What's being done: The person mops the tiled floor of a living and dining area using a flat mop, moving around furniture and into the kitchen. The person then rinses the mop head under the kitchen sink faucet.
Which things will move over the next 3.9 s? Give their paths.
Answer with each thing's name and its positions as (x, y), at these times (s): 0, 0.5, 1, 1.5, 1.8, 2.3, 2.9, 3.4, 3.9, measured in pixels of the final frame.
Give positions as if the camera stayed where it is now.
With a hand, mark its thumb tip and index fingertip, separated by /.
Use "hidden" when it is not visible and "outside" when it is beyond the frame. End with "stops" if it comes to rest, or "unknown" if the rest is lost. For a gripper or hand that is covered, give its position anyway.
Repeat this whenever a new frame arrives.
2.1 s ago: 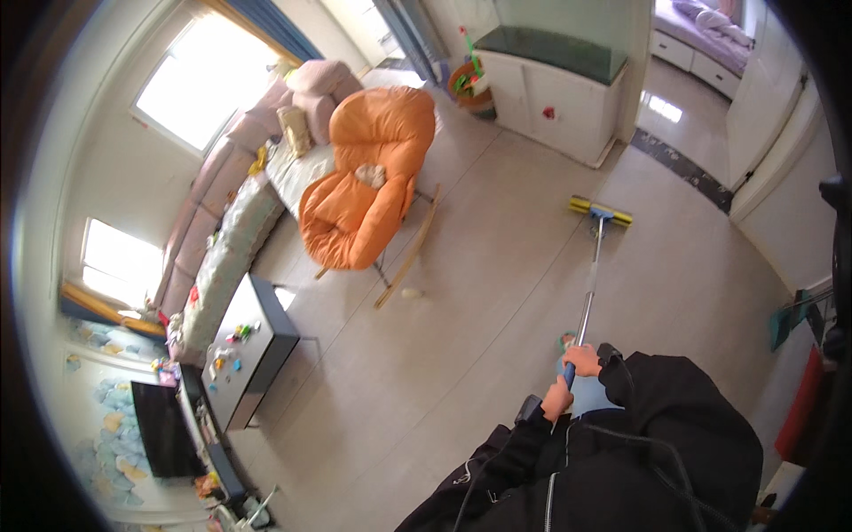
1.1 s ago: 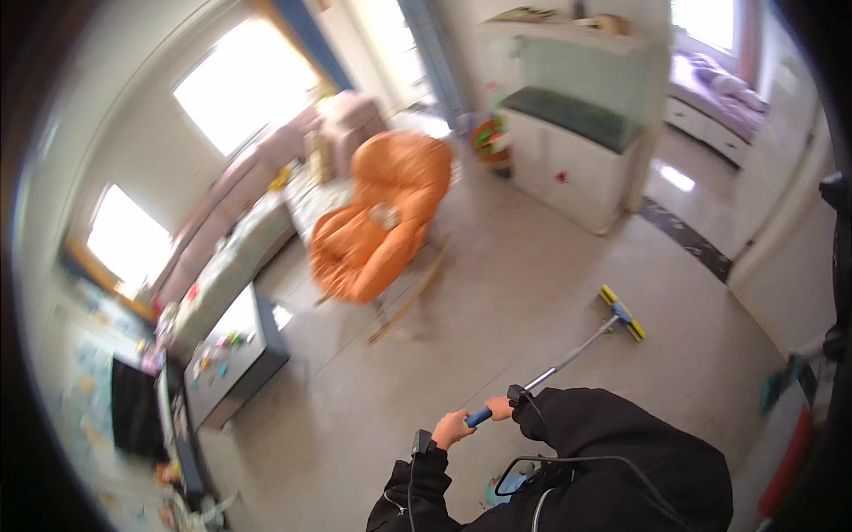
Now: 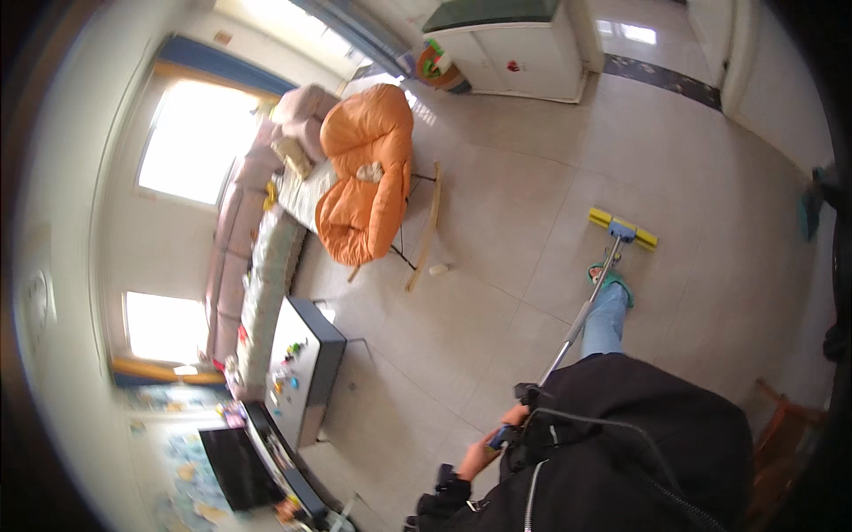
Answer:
yellow sponge mop with blue grip: (582, 317) (638, 202) (668, 130) (593, 219) (582, 222) (670, 122) (628, 212) (662, 172) (660, 157)
left hand: (501, 449)/(497, 429) (560, 330)/(557, 315) (633, 181)/(632, 173) (510, 311)/(509, 302) (502, 324)/(499, 325) (662, 201)/(657, 206) (574, 314)/(567, 311) (631, 276)/(627, 279) (636, 246)/(631, 247)
right hand: (507, 429)/(502, 422) (564, 298)/(557, 289) (697, 267)/(696, 264) (510, 286)/(503, 304) (514, 291)/(509, 308) (674, 215)/(672, 217) (568, 298)/(560, 306) (622, 255)/(620, 269) (622, 225)/(621, 233)

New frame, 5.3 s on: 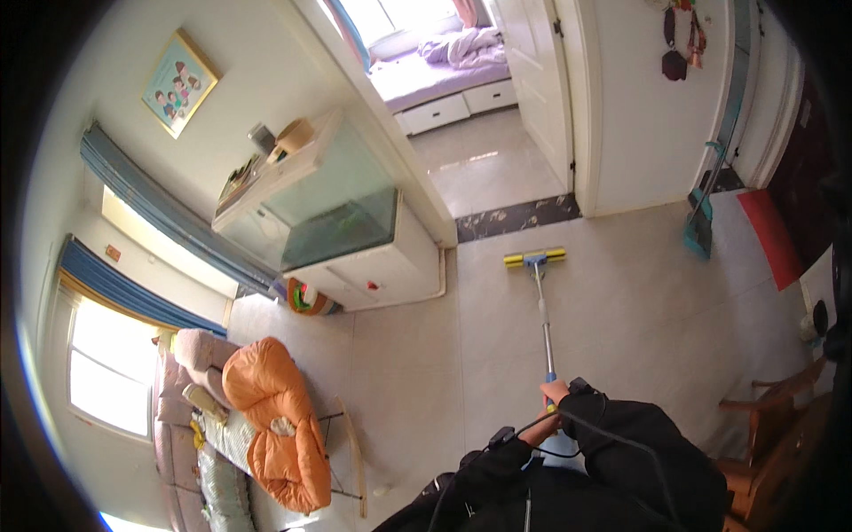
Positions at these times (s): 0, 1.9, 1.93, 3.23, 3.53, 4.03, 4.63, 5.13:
yellow sponge mop with blue grip: (543, 313) (516, 292) (513, 301) (506, 200) (495, 247) (484, 371) (487, 220) (478, 254)
left hand: (562, 412)/(559, 416) (505, 388)/(500, 391) (499, 408)/(494, 411) (509, 259)/(510, 270) (473, 326)/(472, 338) (453, 487)/(454, 496) (487, 283)/(488, 295) (470, 331)/(471, 341)
right hand: (542, 384)/(545, 391) (532, 372)/(528, 382) (520, 378)/(515, 390) (569, 275)/(564, 277) (501, 325)/(499, 332) (454, 457)/(457, 462) (526, 300)/(526, 304) (517, 363)/(517, 370)

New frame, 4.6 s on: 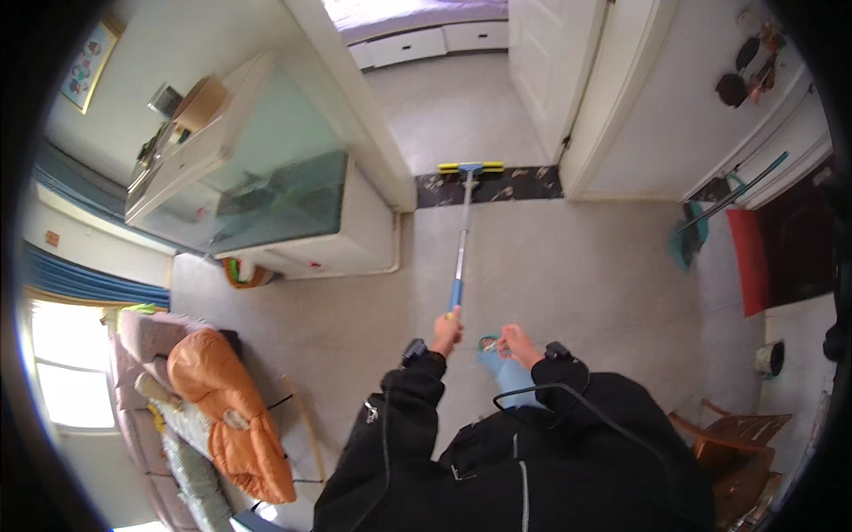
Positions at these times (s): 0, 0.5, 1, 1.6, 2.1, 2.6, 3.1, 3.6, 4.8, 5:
yellow sponge mop with blue grip: (466, 221) (451, 270) (435, 413) (449, 206) (448, 278) (427, 401) (501, 213) (498, 253) (542, 217) (533, 210)
left hand: (458, 306)/(458, 320) (435, 365)/(436, 375) (416, 531)/outside (450, 283)/(451, 305) (438, 383)/(441, 393) (374, 518)/(370, 519) (487, 296)/(481, 309) (473, 361)/(467, 369) (551, 296)/(548, 313) (528, 281)/(523, 298)
right hand: (503, 331)/(502, 332) (484, 395)/(483, 399) (424, 505)/(427, 498) (520, 315)/(517, 315) (488, 381)/(487, 383) (397, 450)/(394, 463) (532, 307)/(527, 307) (517, 364)/(510, 367) (537, 358)/(532, 358) (546, 388)/(543, 386)

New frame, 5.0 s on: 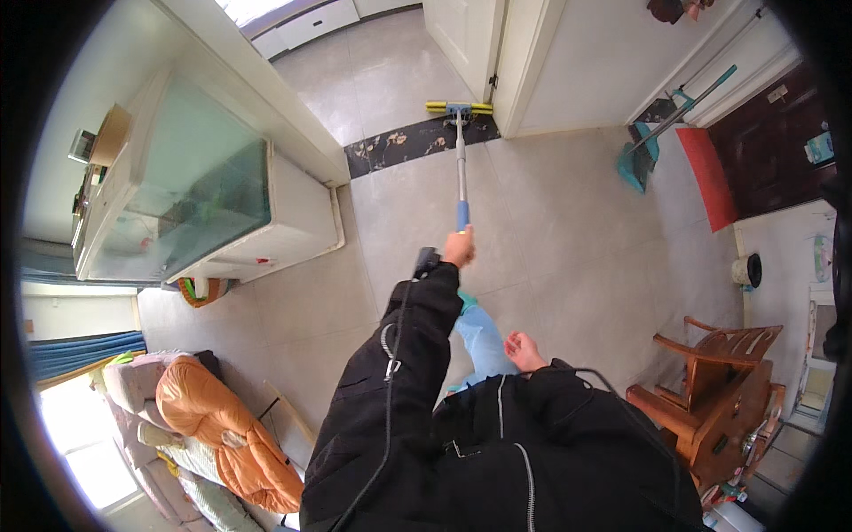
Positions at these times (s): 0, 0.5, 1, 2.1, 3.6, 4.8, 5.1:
yellow sponge mop with blue grip: (461, 152) (427, 305) (423, 326) (381, 229) (365, 239) (372, 248) (368, 176)
left hand: (469, 227)/(468, 245) (412, 446)/(405, 455) (445, 474)/(440, 471) (383, 371)/(389, 386) (381, 362)/(388, 372) (373, 390)/(370, 401) (382, 293)/(375, 297)
right hand: (517, 334)/(512, 333) (407, 382)/(412, 379) (426, 394)/(434, 379) (373, 323)/(378, 336) (444, 272)/(435, 266) (451, 238)/(443, 243) (470, 206)/(462, 210)

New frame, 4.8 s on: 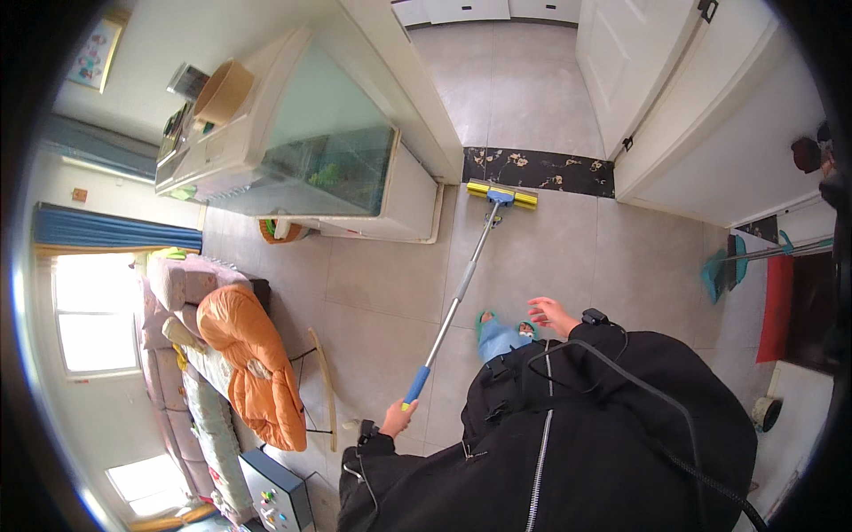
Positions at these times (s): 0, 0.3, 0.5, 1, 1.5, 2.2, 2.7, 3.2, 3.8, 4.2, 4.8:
yellow sponge mop with blue grip: (466, 279) (488, 213) (489, 131) (500, 77) (495, 207) (484, 80) (484, 60) (509, 145) (543, 257) (509, 382) (565, 213)
left hand: (418, 402)/(411, 408) (462, 330)/(453, 328) (473, 212)/(466, 203) (492, 135)/(486, 126) (481, 333)/(470, 318) (483, 144)/(473, 139) (493, 111)/(482, 108) (525, 239)/(509, 228) (556, 356)/(540, 339) (456, 497)/(448, 491) (538, 320)/(530, 322)
right hand: (539, 303)/(531, 303) (566, 278)/(558, 277) (584, 252)/(577, 250) (603, 267)/(598, 264) (605, 223)/(597, 222) (627, 217)/(619, 215) (616, 218)/(609, 217) (602, 232)/(594, 233) (569, 314)/(562, 319) (458, 456)/(457, 457) (574, 297)/(570, 296)

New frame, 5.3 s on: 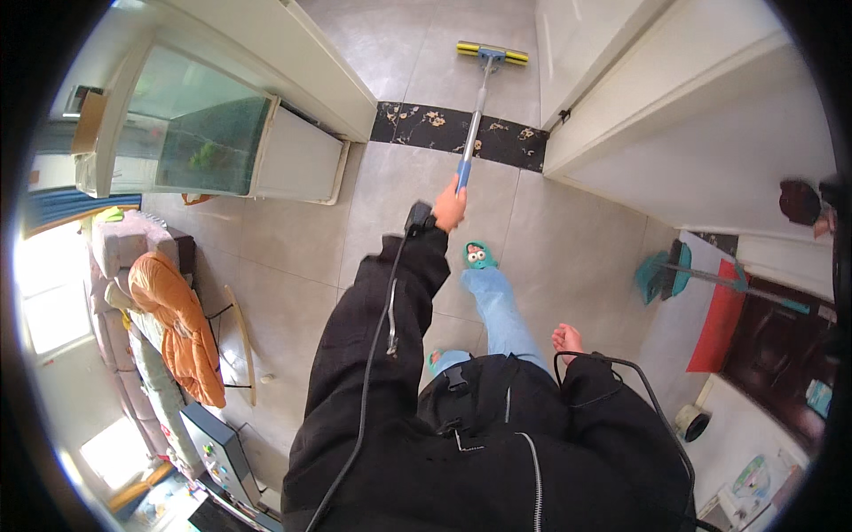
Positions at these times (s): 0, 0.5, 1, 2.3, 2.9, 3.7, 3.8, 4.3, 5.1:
yellow sponge mop with blue grip: (481, 102) (434, 303) (421, 370) (411, 431) (580, 399) (569, 425) (534, 433) (444, 436) (570, 472)
left hand: (465, 190)/(457, 175) (386, 419)/(379, 399) (321, 480)/(314, 462) (301, 490)/(301, 489) (472, 457)/(478, 450) (467, 472)/(473, 462) (418, 474)/(422, 465) (317, 470)/(318, 463) (486, 508)/(511, 499)
right hand: (564, 325)/(560, 323) (427, 340)/(430, 342) (377, 388)/(373, 394) (340, 434)/(342, 440) (508, 381)/(504, 383) (510, 413)/(509, 412) (490, 412)/(504, 410) (394, 421)/(390, 420) (538, 455)/(546, 452)

